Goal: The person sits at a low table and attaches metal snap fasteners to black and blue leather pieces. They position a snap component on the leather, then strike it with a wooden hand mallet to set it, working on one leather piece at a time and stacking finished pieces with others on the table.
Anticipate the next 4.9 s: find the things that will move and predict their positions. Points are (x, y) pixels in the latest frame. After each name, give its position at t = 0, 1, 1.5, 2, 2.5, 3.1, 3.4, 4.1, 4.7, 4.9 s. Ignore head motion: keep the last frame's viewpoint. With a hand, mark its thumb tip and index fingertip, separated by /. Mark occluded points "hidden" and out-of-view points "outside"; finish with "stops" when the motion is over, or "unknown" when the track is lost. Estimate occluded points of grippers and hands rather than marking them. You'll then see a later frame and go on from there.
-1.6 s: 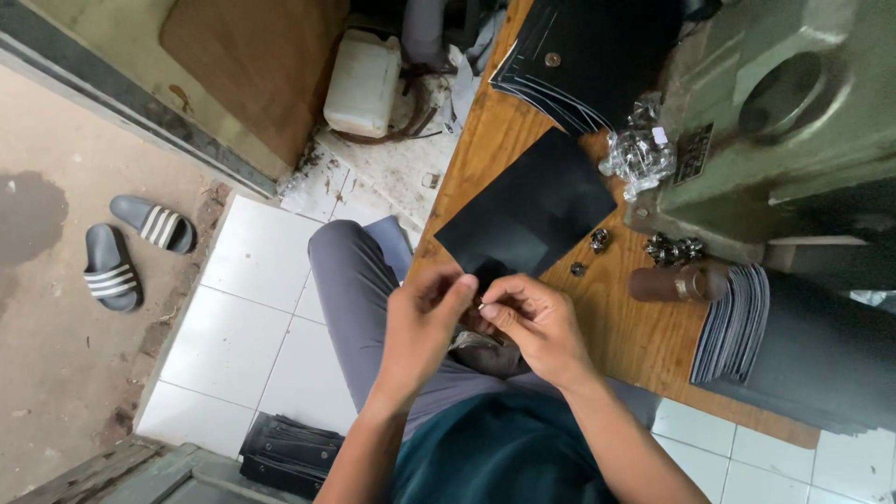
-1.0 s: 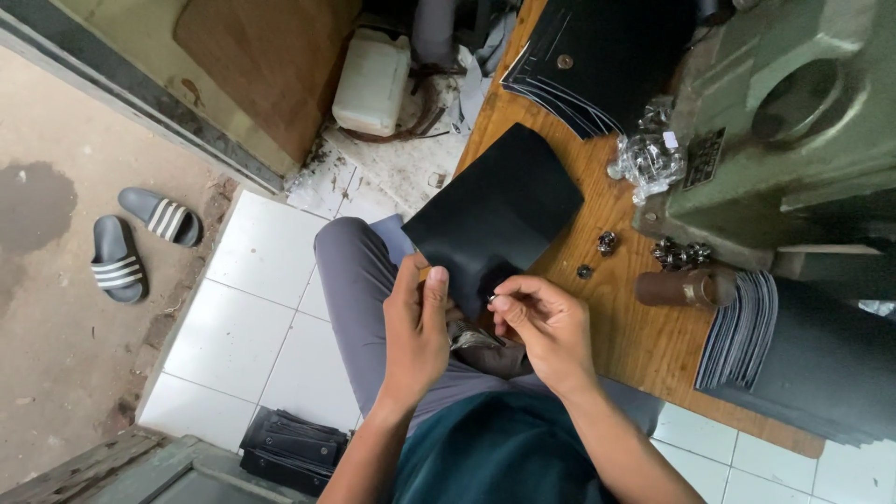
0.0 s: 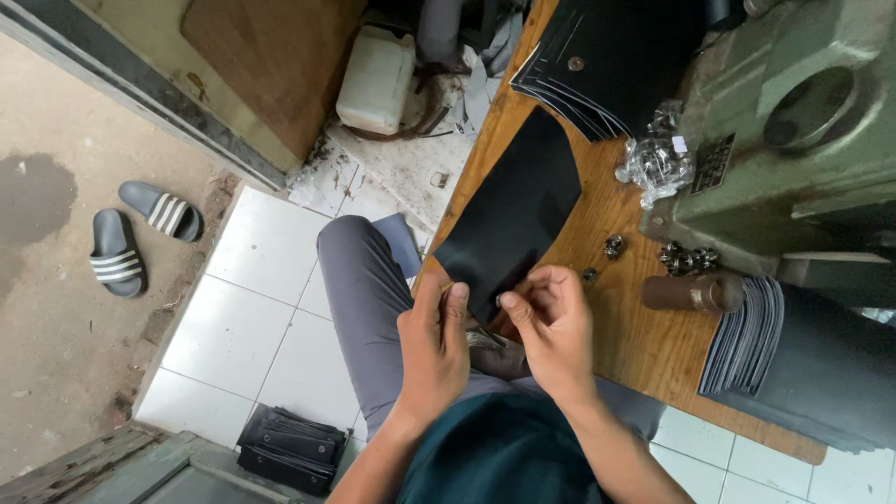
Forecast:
black leather piece: (510, 213) (455, 214) (451, 227) (436, 245) (453, 266) (462, 232) (473, 226) (468, 235) (483, 250) (473, 241)
metal snap fastener: (500, 300) (429, 282) (412, 289) (391, 302) (381, 308) (393, 284) (406, 282) (408, 304) (425, 302) (408, 304)
metal snap fastener: (589, 273) (589, 267) (597, 260) (588, 264) (541, 285) (609, 277) (599, 274) (569, 271) (575, 273) (566, 273)
left hand: (454, 282)/(473, 274) (427, 282)/(409, 247) (407, 290)/(394, 247) (384, 300)/(372, 249) (378, 300)/(391, 260) (472, 261)/(473, 236) (486, 255)/(497, 233) (484, 281)/(494, 264) (503, 285)/(507, 265) (525, 290)/(522, 293)
right hand: (505, 295)/(525, 280) (577, 278)/(606, 255) (594, 273)/(599, 261) (583, 274)/(592, 264) (546, 296)/(541, 284) (609, 277)/(621, 278) (604, 279)/(599, 270) (564, 275)/(562, 268) (564, 274)/(602, 227) (569, 282)/(593, 226)

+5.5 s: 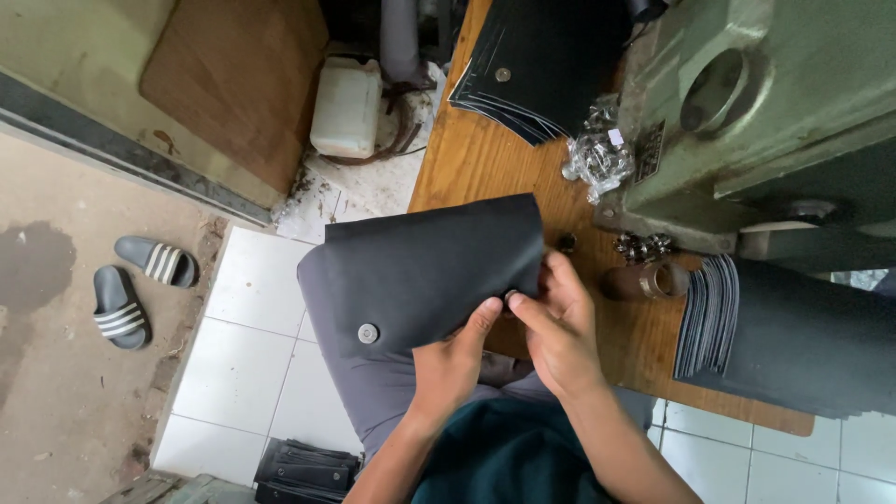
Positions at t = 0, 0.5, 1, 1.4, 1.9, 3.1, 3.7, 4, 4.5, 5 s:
black leather piece: (434, 272) (430, 277) (456, 287) (447, 299) (475, 273) (477, 253) (464, 300) (483, 263) (471, 238) (475, 241)
brown cylindrical mallet: (645, 281) (645, 281) (645, 281) (645, 281) (672, 306) (374, 295) (445, 227) (447, 243) (427, 253) (378, 298)
metal snap fastener: (368, 333) (359, 319) (376, 266) (374, 280) hidden hidden (409, 276) hidden hidden hidden
metal snap fastener: (511, 297) (494, 296) (511, 237) (486, 244) (489, 210) hidden hidden hidden hidden hidden
left hand: (491, 306)/(488, 299) (469, 297)/(470, 292) (429, 374)/(448, 351) (360, 317)/(362, 331) (416, 310)/(386, 277) (422, 302)/(392, 281) (419, 305)/(383, 267) (426, 306)/(392, 267) (420, 301)/(391, 266) (424, 307)/(395, 275)
right hand: (514, 306)/(521, 250) (522, 300)/(533, 256) (527, 246)/(516, 240) (649, 315)/(698, 306) (660, 282)/(688, 284) (348, 282)/(362, 299) (474, 181)/(447, 203) (476, 197)/(453, 208) (455, 207)/(435, 222) (371, 278)/(363, 296)

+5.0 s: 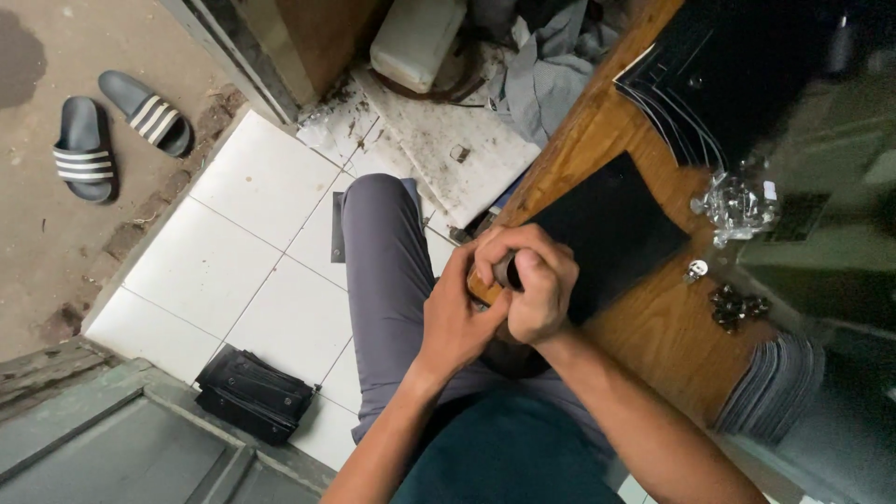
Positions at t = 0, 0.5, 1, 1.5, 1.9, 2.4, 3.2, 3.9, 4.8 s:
black leather piece: (595, 245) (572, 280) (565, 305) (600, 278) (593, 282) (588, 287) (589, 283) (590, 289) (611, 301)
brown cylindrical mallet: (512, 272) (592, 240) (592, 286) (691, 260) (666, 241) (636, 243) (681, 241) (644, 240) (739, 361)
metal snap fastener: hidden hidden hidden (643, 242) hidden hidden hidden hidden (673, 253)
left hand: (512, 289)/(487, 245) (520, 290)/(497, 234) (516, 259)/(499, 234) (612, 326)/(623, 258) (602, 326)/(616, 255) (600, 323)/(613, 252) (604, 330)/(617, 261) (601, 332)/(601, 272) (547, 259)/(552, 213)
right hand: (527, 251)/(488, 262) (644, 207)/(600, 221) (652, 272)/(611, 276) (748, 243)/(706, 247) (673, 214)/(643, 236) (622, 213)/(607, 235) (761, 223)/(721, 224) (677, 220)/(629, 230) (814, 360)/(770, 350)

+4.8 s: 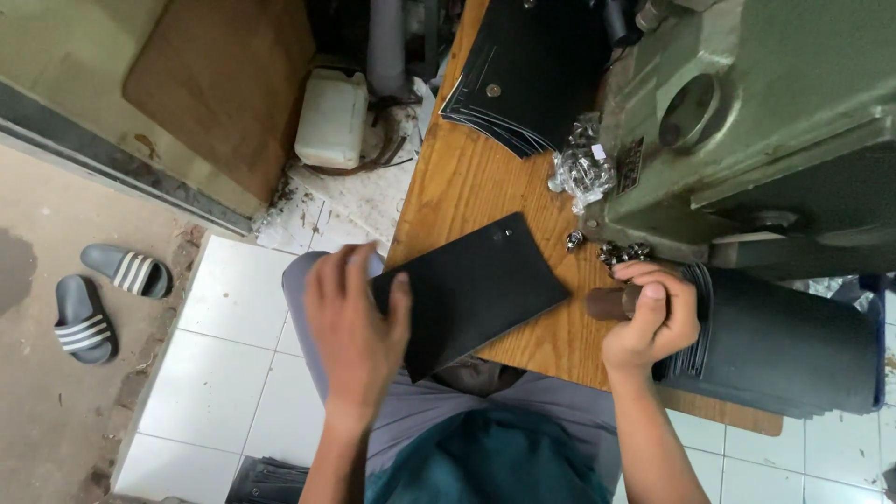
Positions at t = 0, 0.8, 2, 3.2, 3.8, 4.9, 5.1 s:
black leather piece: (469, 294) (450, 326) (471, 337) (461, 378) (429, 301) (468, 181) (490, 72)
metal snap fastener: hidden hidden hidden hidden hidden (460, 256) (508, 130)
metal snap fastener: (503, 234) (483, 297) (515, 295) hidden hidden (544, 144) (557, 37)
left hand: (402, 279)/(379, 242) (394, 300)/(365, 259) (393, 317)/(401, 321) (417, 321)/(413, 351) (327, 280)/(353, 281) (408, 250)/(419, 253) (459, 126)/(461, 118)
right hand: (661, 279)/(634, 283) (498, 298)/(496, 287) (531, 286)/(524, 298) (447, 340)/(433, 337) (457, 289)/(443, 288) (522, 213)/(524, 178) (534, 205)/(544, 166)

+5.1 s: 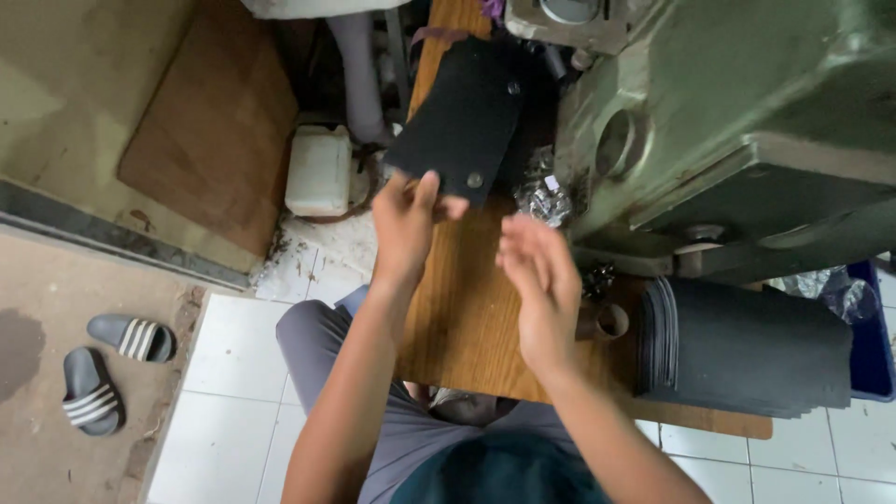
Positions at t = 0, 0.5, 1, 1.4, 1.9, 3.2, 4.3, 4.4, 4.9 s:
black leather piece: (455, 126) (491, 115) stops
black leather piece: (759, 346) (759, 346) (759, 346) (759, 346) (759, 346) (758, 360) (394, 297) (413, 289) (439, 275)
brown cylindrical mallet: (602, 322) (602, 322) (607, 311) (618, 302) stops
metal snap fastener: (475, 179) (513, 152) stops
metal snap fastener: (514, 88) (533, 58) (533, 58) (533, 58) (533, 58) (533, 58) hidden hidden hidden
metal snap fastener: (547, 274) (547, 274) (545, 268) (529, 286) (464, 296) (511, 284) (494, 298) (504, 302) (464, 344)
left hand: (430, 180)/(432, 171) (480, 223)/(477, 245) (545, 277)/(532, 256) (518, 301)/(519, 281) (462, 306)/(459, 295) (620, 401)/(631, 389) (366, 354)/(357, 395) (391, 348)/(376, 387) (459, 354)/(454, 345)
right hand: (502, 250)/(508, 213) (574, 396)/(572, 389) (576, 318)/(611, 305) (588, 356)/(602, 350) (511, 340)/(517, 319) (781, 398)/(864, 420) (492, 306)/(493, 290) (502, 311)/(504, 292) (468, 364)/(465, 334)

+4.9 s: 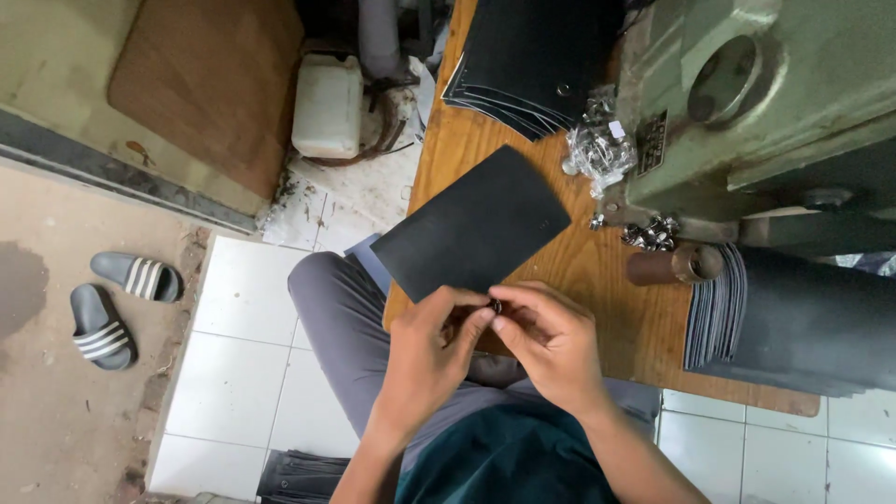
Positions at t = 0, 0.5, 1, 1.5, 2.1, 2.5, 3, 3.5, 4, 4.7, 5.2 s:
black leather piece: (470, 228) (470, 228) (470, 228) (470, 228) (470, 228) (470, 228) (470, 228) (471, 238) (491, 230) (495, 230) (487, 239)
metal snap fastener: (496, 305) (494, 320) (498, 308) (496, 312) (493, 318) (498, 329) (503, 341) (488, 328) (474, 316) stops
left hand: (489, 316)/(483, 306) (485, 327)/(485, 322) (487, 312)/(490, 302) (483, 308)/(478, 298) (478, 323)/(476, 314) (496, 336)/(489, 323) (497, 336)/(492, 335) (419, 294)/(390, 284) (423, 290)/(432, 287) (428, 298)/(433, 288) (428, 313)/(423, 307)
right hand: (495, 325)/(493, 293) (501, 335)/(495, 311) (505, 322)/(501, 310) (517, 356)/(512, 354) (496, 336)/(490, 299) (496, 347)/(498, 322) (499, 358)/(506, 340) (494, 325)/(493, 320) (479, 315)/(477, 312) (477, 305)/(494, 294) (477, 319)/(491, 290)

